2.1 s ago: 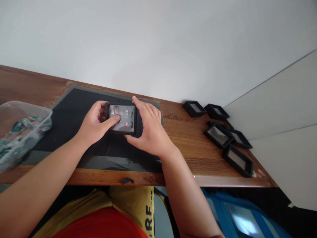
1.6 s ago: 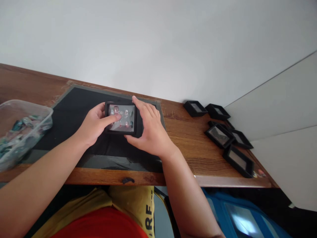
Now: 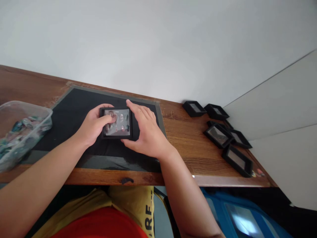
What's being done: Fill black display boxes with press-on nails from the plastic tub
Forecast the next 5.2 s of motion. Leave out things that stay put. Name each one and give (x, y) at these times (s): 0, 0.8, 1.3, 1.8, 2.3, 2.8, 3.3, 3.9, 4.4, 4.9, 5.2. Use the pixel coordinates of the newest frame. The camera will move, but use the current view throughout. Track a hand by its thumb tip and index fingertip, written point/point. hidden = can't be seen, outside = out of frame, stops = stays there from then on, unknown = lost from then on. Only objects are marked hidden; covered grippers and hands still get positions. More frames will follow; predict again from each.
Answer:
black display box filled with press-on nails: (116, 123) (119, 121) (121, 118) stops
left hand: (117, 117)/(113, 109) (124, 121)/(121, 112) (127, 125)/(124, 116) (127, 125)/(123, 116) (125, 122)/(121, 115) stops
right hand: (127, 136)/(123, 101) (129, 135)/(125, 98) (130, 132)/(128, 95) stops

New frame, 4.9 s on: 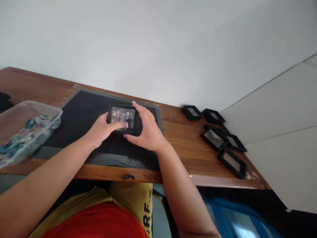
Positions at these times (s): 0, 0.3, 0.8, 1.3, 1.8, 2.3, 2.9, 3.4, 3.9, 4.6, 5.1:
left hand: (127, 123)/(123, 117) (127, 123)/(123, 116) (129, 124)/(124, 117) (130, 124)/(124, 117) (124, 113)/(123, 114) (125, 116)/(121, 115) (124, 116)/(120, 116) (119, 111)/(118, 115) (120, 112)/(118, 114) (127, 116)/(120, 116) (121, 115)/(122, 114)

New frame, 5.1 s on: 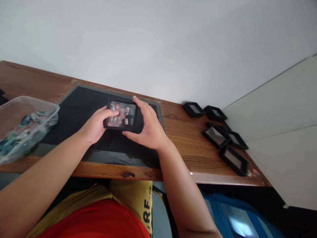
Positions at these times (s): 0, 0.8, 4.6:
right hand: (125, 131)/(130, 96) (126, 130)/(134, 93) (125, 129)/(130, 105)

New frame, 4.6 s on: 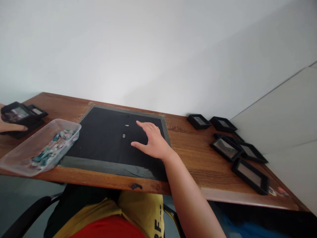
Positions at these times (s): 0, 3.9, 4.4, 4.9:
right hand: (132, 143)/(135, 122) (130, 147)/(135, 126) (130, 146)/(135, 125) (163, 120)/(164, 122)

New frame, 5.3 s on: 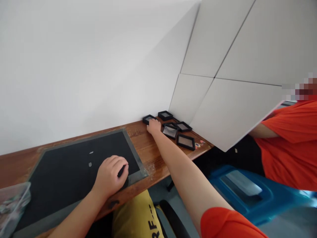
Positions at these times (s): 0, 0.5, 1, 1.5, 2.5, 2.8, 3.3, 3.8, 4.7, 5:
empty black display box: (149, 119) (142, 115) (94, 136) (96, 137) (104, 132) (95, 139) (93, 141) (88, 140) (88, 139) (90, 134)
left hand: (125, 163)/(128, 164) (109, 148)/(110, 150) (92, 136)/(97, 135) (98, 141)/(98, 143) (102, 142)/(101, 139) (99, 139)/(100, 143) (95, 140)/(95, 143) (94, 137)/(94, 141) (99, 142)/(97, 136) (100, 142)/(89, 129)
right hand: (146, 124)/(149, 120) (145, 121)/(144, 118) (104, 132)/(108, 134) (106, 136)/(111, 138) (109, 131)/(110, 125) (106, 138)/(98, 136) (103, 141)/(95, 138) (95, 145)/(93, 134) (95, 143)/(99, 139) (96, 139)/(103, 138)

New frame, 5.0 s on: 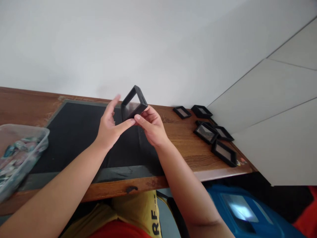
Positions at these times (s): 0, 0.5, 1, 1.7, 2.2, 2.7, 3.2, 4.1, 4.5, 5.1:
empty black display box: (134, 104) (123, 111) (129, 115) (128, 121) (125, 111) (123, 116) (126, 117) (142, 119) (134, 125) (137, 121)
left hand: (134, 119)/(123, 97) (125, 108)/(129, 110) (125, 111)/(120, 103) (130, 123)/(131, 106) (128, 114)/(126, 119) (127, 120)/(125, 121) (128, 123)/(125, 124) (125, 123)/(122, 128) (134, 135)/(122, 115) (126, 124)/(118, 114)
right hand: (133, 115)/(138, 115) (131, 124)/(127, 126) (133, 116)/(135, 115) (132, 124)/(138, 123) (130, 119)/(133, 120) (128, 121)/(130, 123) (129, 126)/(134, 126) (154, 104)/(150, 106) (141, 110)/(139, 111) (145, 104)/(141, 111)

